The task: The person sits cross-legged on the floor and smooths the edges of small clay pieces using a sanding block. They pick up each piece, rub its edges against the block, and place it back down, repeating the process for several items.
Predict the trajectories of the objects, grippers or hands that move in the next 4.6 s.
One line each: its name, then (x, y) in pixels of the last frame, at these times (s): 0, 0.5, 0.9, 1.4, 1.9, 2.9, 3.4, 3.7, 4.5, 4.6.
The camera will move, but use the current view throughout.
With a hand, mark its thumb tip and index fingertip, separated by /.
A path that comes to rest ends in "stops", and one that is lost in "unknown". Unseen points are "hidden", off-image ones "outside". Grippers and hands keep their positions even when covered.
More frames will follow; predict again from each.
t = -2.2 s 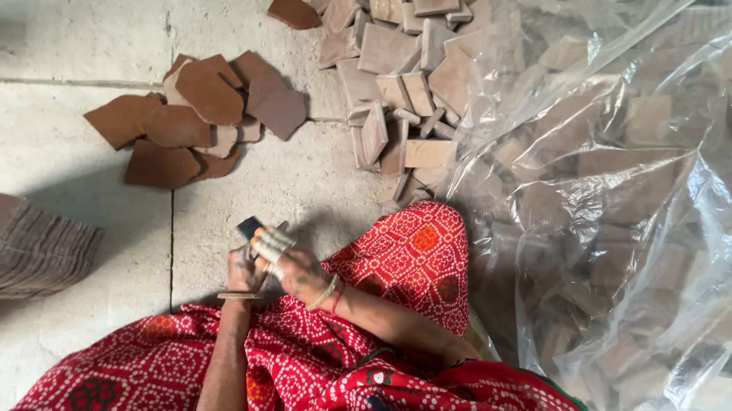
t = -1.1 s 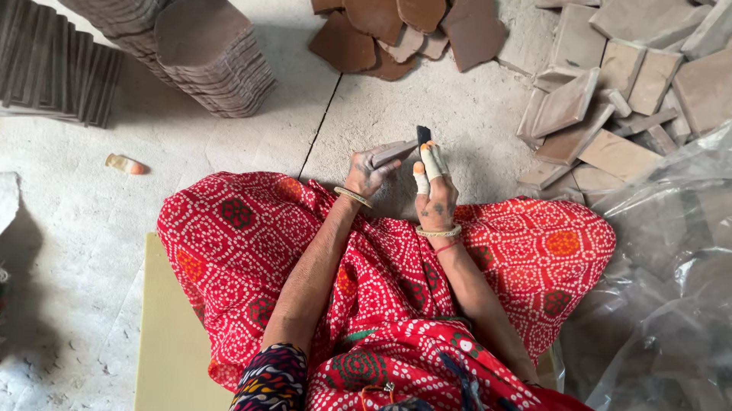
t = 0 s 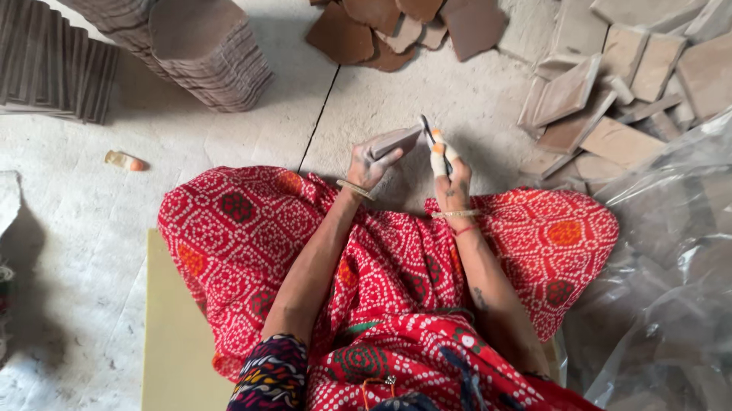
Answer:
flat grey sanding block: (428, 130) (384, 140) (380, 152) (414, 136) (407, 143) (396, 138) (396, 140) (404, 127) (405, 123) (409, 121)
small brown clay piece: (395, 143) (382, 157) (398, 153) (390, 154) (392, 161) (385, 168) (392, 168) (396, 162) stops
left hand: (402, 151)/(400, 132) (384, 168)/(388, 157) (390, 177)/(395, 152) (397, 166)/(400, 144) (393, 176)/(393, 152) (394, 176)/(397, 154) (397, 183)/(392, 157) stops
right hand: (440, 152)/(437, 143) (389, 169)/(389, 150) (390, 176)/(386, 159) (434, 146)/(430, 135) (423, 165)/(418, 139) (403, 144)/(405, 136) (405, 153)/(406, 140) (408, 141)/(411, 135) (410, 135)/(410, 127) (412, 130)/(410, 127)

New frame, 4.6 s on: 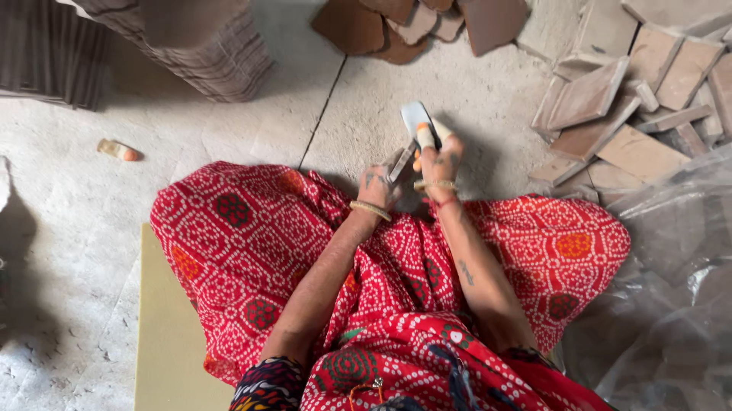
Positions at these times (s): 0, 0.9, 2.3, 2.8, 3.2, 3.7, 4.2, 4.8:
flat grey sanding block: (417, 122) (413, 126) (425, 117) (424, 120) (423, 116) (443, 133) (414, 124) (412, 127)
left hand: (402, 185)/(402, 154) (407, 187)/(403, 166) (395, 176)/(409, 147) (396, 171)/(395, 150) (396, 173)/(411, 149) (405, 170)/(396, 159) (406, 175)/(413, 157) (400, 172)/(414, 142)
right hand: (421, 133)/(419, 128) (426, 141)/(429, 129) (428, 146)/(439, 123) (428, 138)/(432, 139) (426, 135)/(435, 121) (446, 147)/(451, 133) (419, 138)/(424, 133) (413, 143)/(423, 127)

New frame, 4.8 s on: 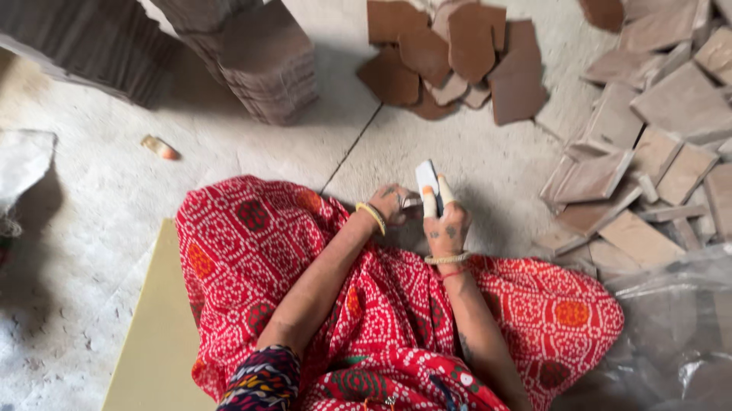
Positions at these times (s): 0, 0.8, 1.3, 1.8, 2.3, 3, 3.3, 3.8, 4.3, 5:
small brown clay piece: (412, 202) (392, 207) (395, 206) (417, 203) (412, 215) stops
left hand: (407, 219)/(426, 193) (406, 220)/(403, 215) (408, 222)/(411, 205) (419, 217)/(424, 199) (414, 243)/(417, 205) (414, 228)/(415, 212) (410, 224)/(422, 199) (417, 238)/(425, 202) (411, 239)/(422, 202) (414, 240)/(427, 197)
right hand: (426, 195)/(438, 181) (417, 197)/(433, 184) (426, 193)/(435, 179) (438, 193)/(447, 175) (435, 188)/(436, 182) (436, 192)/(440, 181) (433, 189)/(437, 179) (443, 195)/(448, 183) (436, 197)/(443, 185) (443, 200)/(453, 190)

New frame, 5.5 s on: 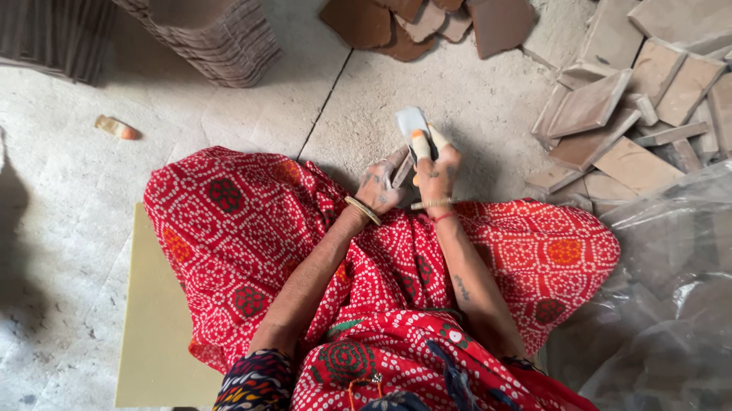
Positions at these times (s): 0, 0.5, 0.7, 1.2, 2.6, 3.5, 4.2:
flat grey sanding block: (413, 126) (426, 132) (420, 127) (419, 132) (397, 133) (400, 137) (424, 139)
left hand: (407, 187)/(408, 148) (404, 194)/(412, 149) (405, 190)/(413, 145) (411, 176)/(410, 150) (407, 179)/(409, 163) (393, 187)/(392, 170) (405, 188)/(408, 155)
right hand: (418, 139)/(419, 131) (429, 139)/(430, 134) (430, 133)/(429, 128) (423, 148)/(435, 133) (408, 148)/(412, 134) (414, 151)/(412, 134) (431, 143)/(440, 133)

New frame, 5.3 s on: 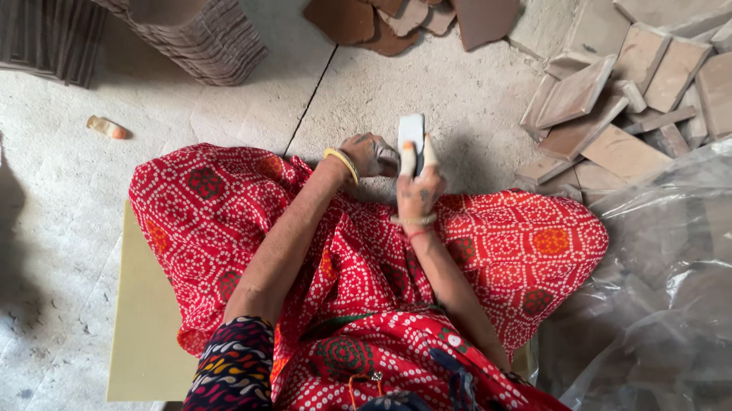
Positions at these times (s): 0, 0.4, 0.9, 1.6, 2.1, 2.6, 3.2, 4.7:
flat grey sanding block: (412, 132) (410, 136) (402, 122) (392, 123) (382, 122) (376, 121) (363, 138) (378, 126)
small brown clay piece: (389, 160) (388, 160) (388, 163) (389, 164) (381, 164) (372, 169) (369, 176) (373, 170)
left hand: (387, 174)/(385, 163) (388, 176)/(387, 161) (387, 175)/(392, 160) (388, 185)/(385, 157) (381, 185)/(379, 163) (381, 190)/(381, 155) (372, 182)/(381, 169) (367, 187)/(379, 149)
right hand: (411, 148)/(425, 135) (414, 148)/(423, 135) (405, 133)/(408, 128) (400, 129)/(408, 121) (393, 136)/(395, 126) (381, 138)/(390, 126) (374, 149)/(384, 134) (383, 139)/(397, 142)

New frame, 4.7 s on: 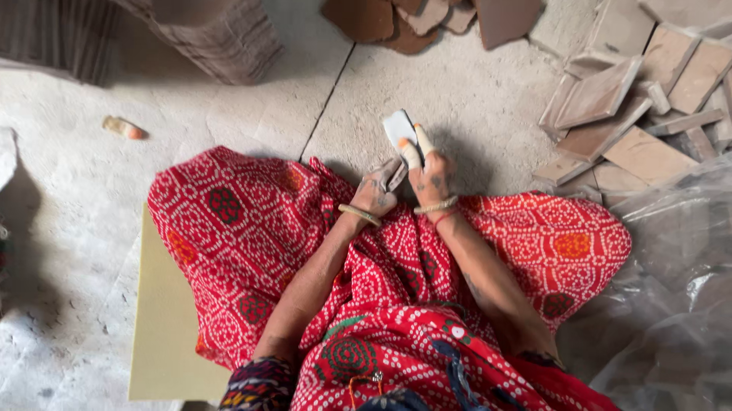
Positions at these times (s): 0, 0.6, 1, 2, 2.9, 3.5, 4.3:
flat grey sanding block: (400, 129) (415, 115) (398, 129) (414, 122) (417, 115) (408, 124) (398, 130)
small brown clay piece: (395, 174) (398, 165) (390, 172) (390, 158) (403, 170) stops
left hand: (389, 190)/(400, 152) (392, 187)/(403, 148) (379, 188)/(399, 157) (372, 177)/(397, 156) (389, 191)/(399, 153) (388, 188)/(398, 154) (404, 184)/(413, 170)
right hand: (405, 142)/(419, 144) (419, 136)/(420, 125) (412, 141)/(417, 122) (416, 135)/(421, 125) (417, 143)/(425, 137) (420, 139)/(427, 124) (409, 144)/(409, 129)

